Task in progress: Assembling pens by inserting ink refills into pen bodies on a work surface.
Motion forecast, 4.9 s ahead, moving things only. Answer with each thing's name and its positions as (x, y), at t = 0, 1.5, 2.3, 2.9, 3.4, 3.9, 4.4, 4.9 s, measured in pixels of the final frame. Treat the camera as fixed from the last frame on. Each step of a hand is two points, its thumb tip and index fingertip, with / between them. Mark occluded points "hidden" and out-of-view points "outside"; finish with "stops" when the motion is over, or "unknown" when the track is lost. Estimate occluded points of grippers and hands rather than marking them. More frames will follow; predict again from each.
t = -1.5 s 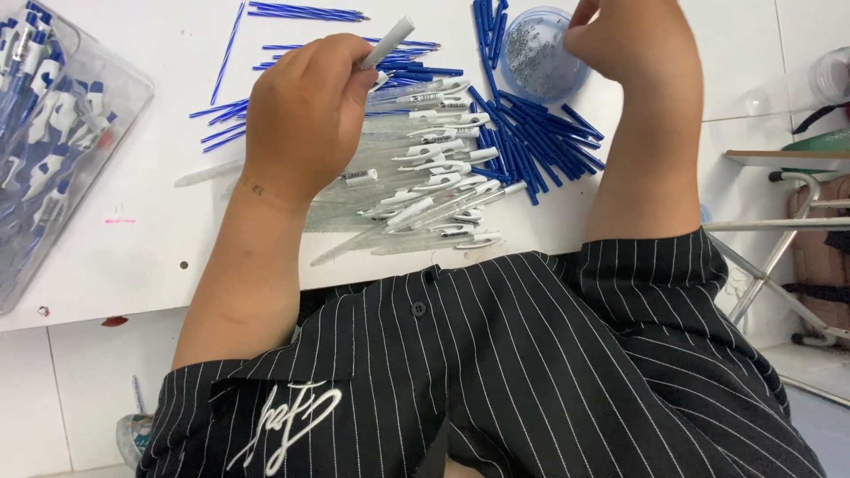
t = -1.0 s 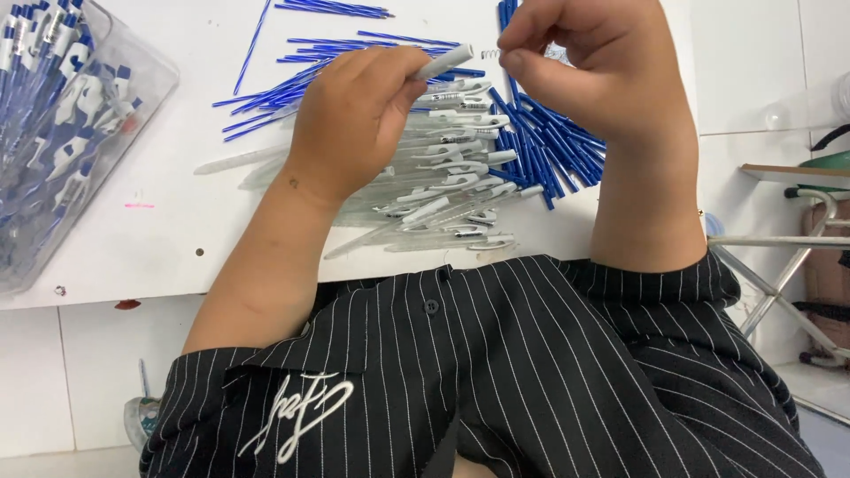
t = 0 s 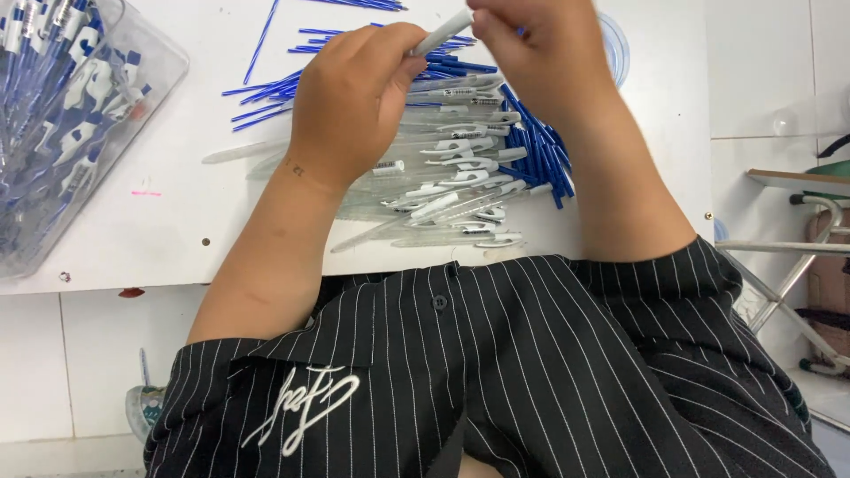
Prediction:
clear pen barrel with white clip: (433, 37) (447, 53) (431, 36) (439, 46) (445, 50) (446, 53) stops
blue plastic plunger tube: hidden hidden hidden hidden (524, 20) (507, 12) (497, 18) (489, 30)
left hand: (418, 60)/(423, 50) (432, 70)/(439, 65) (417, 59)/(419, 52) (422, 68)/(424, 61) (430, 73)/(436, 65) (429, 75)/(436, 62) (430, 76)/(438, 79) (433, 84)/(439, 82)
right hand: (472, 18)/(483, 37) outside (510, 65)/(512, 73) (517, 77)/(518, 87) outside outside (511, 7)/(490, 13) (499, 14)/(493, 34)

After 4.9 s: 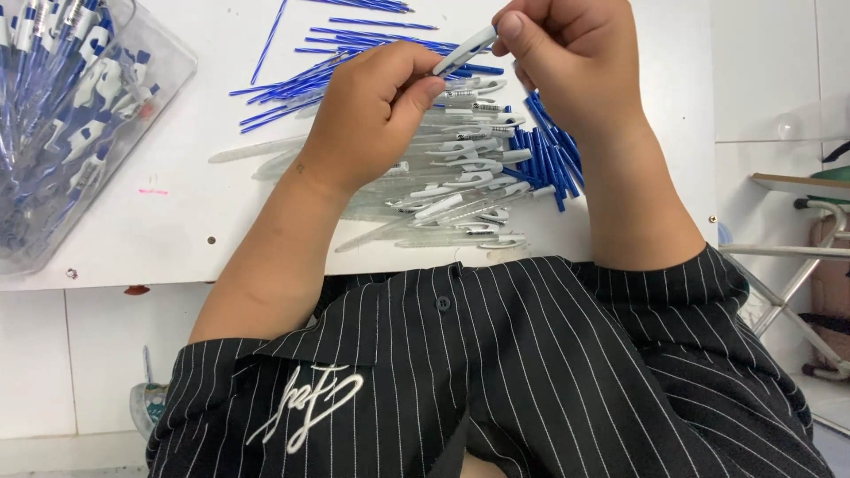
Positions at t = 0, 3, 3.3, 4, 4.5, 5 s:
clear pen barrel with white clip: hidden (454, 60) (466, 49) (474, 58) (442, 16) (439, 23)
left hand: (439, 84)/(445, 81) (448, 73)/(444, 62) (463, 62)/(473, 55) (467, 73)/(473, 68) (439, 34)/(449, 14) (435, 38)/(441, 20)
right hand: (505, 14)/(499, 35) (612, 11)/(612, 10) (560, 9)/(551, 7) (526, 14)/(517, 4) (470, 29)/(464, 18) (492, 45)/(489, 49)

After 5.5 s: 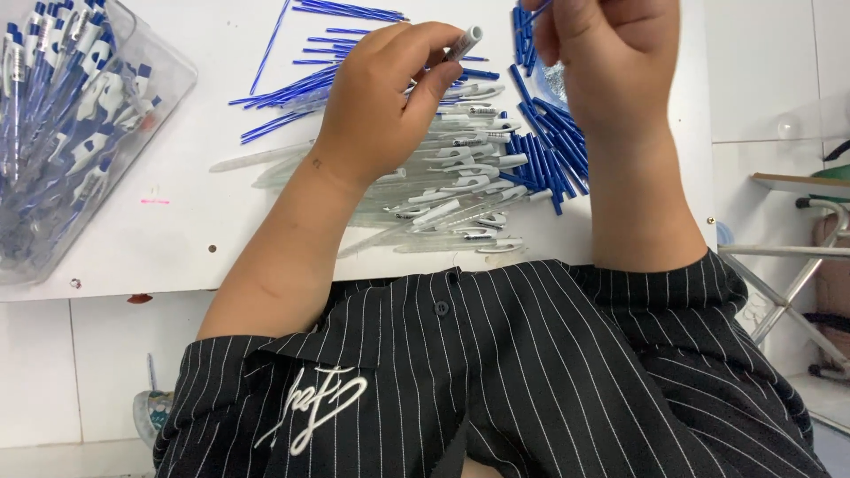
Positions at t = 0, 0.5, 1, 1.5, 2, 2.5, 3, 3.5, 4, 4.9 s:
clear pen barrel with white clip: (458, 49) (467, 54) (454, 54) (455, 71) (453, 70) (453, 65) (463, 49) (462, 54) (464, 54) (446, 43)
thin blue ink refill: (539, 11) (499, 19) hidden hidden hidden hidden (446, 62) (446, 64) (447, 66) (429, 54)
blue plastic plunger tube: hidden hidden hidden (523, 13) (510, 24) (483, 43) (519, 9) hidden hidden hidden
left hand: (457, 65)/(462, 46) (461, 71)/(468, 54) (457, 69)/(458, 47) (467, 86)/(465, 60) (467, 87)/(460, 56) (463, 84)/(451, 59) (453, 77)/(436, 96) (447, 76)/(427, 99) (448, 78)/(430, 100) (427, 63)/(421, 71)
right hand: outside (506, 8)/(493, 10) (519, 79)/(525, 83) (527, 17)/(516, 23) (536, 1)/outside (495, 26)/(479, 37) outside/(512, 11) (524, 5)/(520, 57) (523, 5)/(527, 85) outside/(527, 36)

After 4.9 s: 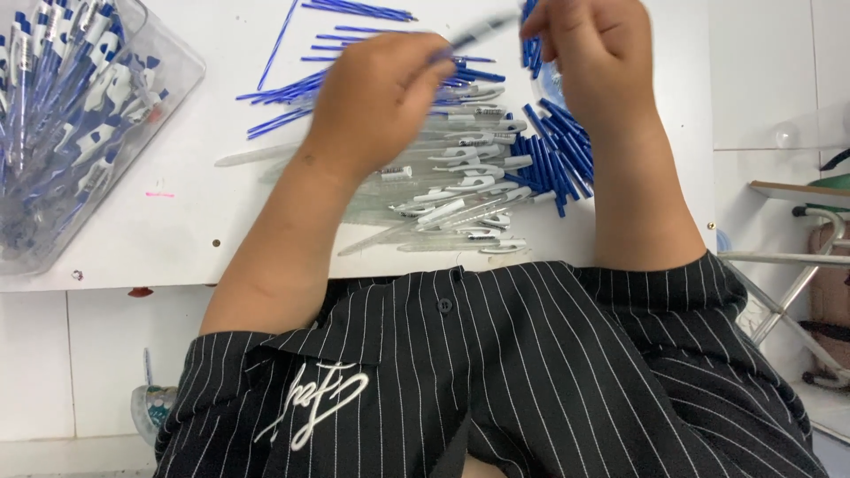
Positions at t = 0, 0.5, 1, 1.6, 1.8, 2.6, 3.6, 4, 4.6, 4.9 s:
clear pen barrel with white clip: hidden (450, 96) (450, 96) (472, 79) (450, 49) (442, 51) (460, 67) (463, 72) (462, 79) (442, 53)

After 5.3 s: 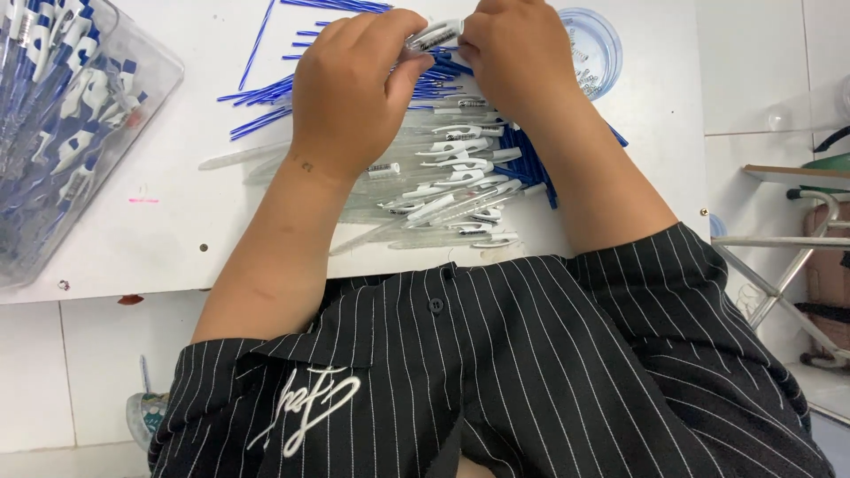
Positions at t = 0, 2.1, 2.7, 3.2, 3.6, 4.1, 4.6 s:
small bunch of blue plastic tubes: hidden (514, 31) (480, 35) (462, 57) stops
left hand: (426, 54)/(419, 30) (434, 59)/(422, 43) (438, 65)/(428, 44) (433, 59)/(424, 38) (437, 61)/(425, 44) stops
right hand: (463, 40)/(475, 48) (523, 17)/outside (504, 37)/(498, 18) (495, 24)/(502, 19) (511, 7)/(487, 14) (509, 13)/(489, 21) (492, 23)/(476, 3)

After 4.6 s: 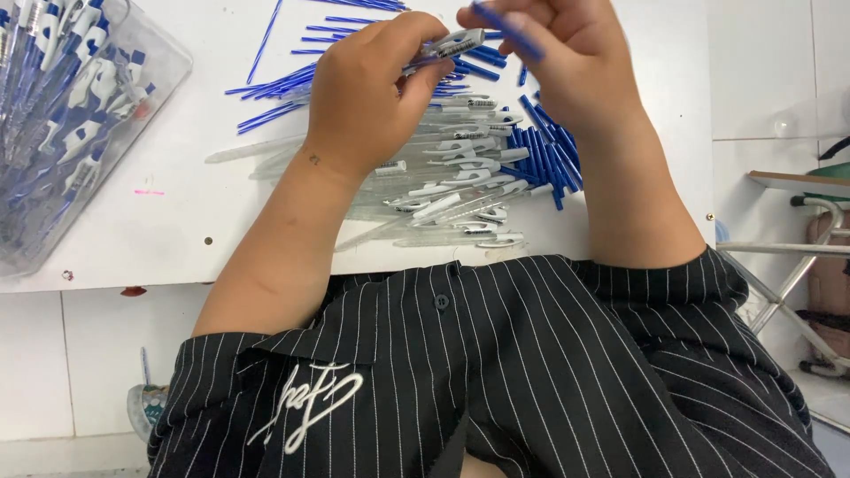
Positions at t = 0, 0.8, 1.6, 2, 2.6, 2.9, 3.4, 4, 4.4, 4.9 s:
clear pen barrel with white clip: (440, 49) (398, 24) (395, 24) (424, 34) (444, 61) (443, 71) (443, 36) (449, 46) (439, 29) hidden
thin blue ink refill: (420, 62) (385, 39) (385, 36) (406, 48) (414, 47) (418, 47) (425, 46) (431, 57) (422, 43) hidden
blue plastic plunger tube: (507, 31) (403, 132) (450, 59) (479, 25) (472, 57) hidden hidden hidden hidden hidden
left hand: (448, 60)/(442, 41) (408, 34)/(395, 17) (414, 28)/(390, 40) (435, 48)/(429, 23) (443, 68)/(443, 54) (438, 78)/(446, 68) (431, 58)/(428, 45) (433, 64)/(429, 71) (420, 47)/(423, 41) outside
right hand: (506, 20)/(490, 0) (442, 106)/(390, 114) (448, 58)/(443, 63) (487, 25)/(482, 16) (476, 40)/(457, 8) (458, 55)/(445, 13) (508, 7)/(492, 10) outside/(507, 54) outside/(500, 42) (596, 1)/(597, 44)

